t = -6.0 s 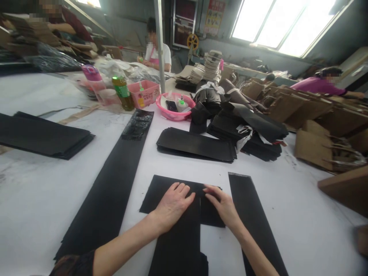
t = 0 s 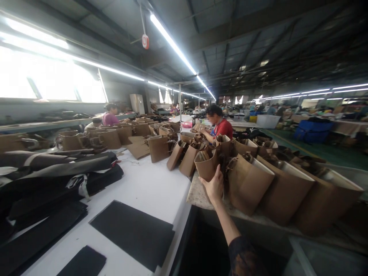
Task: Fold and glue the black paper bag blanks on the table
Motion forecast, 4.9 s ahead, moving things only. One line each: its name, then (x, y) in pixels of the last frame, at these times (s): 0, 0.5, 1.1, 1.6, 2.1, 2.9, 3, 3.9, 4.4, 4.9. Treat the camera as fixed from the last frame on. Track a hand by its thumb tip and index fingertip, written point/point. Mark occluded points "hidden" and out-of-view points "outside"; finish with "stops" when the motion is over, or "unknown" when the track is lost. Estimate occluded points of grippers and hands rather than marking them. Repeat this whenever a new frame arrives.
right hand: (201, 175)/(221, 164) (192, 180)/(203, 168) outside outside outside outside outside outside outside outside

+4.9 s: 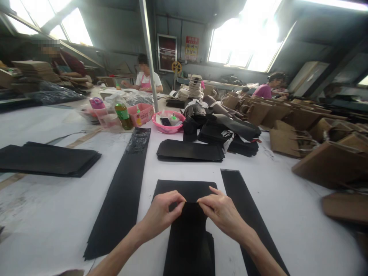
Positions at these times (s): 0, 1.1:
right hand: (202, 203)/(197, 208) (215, 199)/(207, 195)

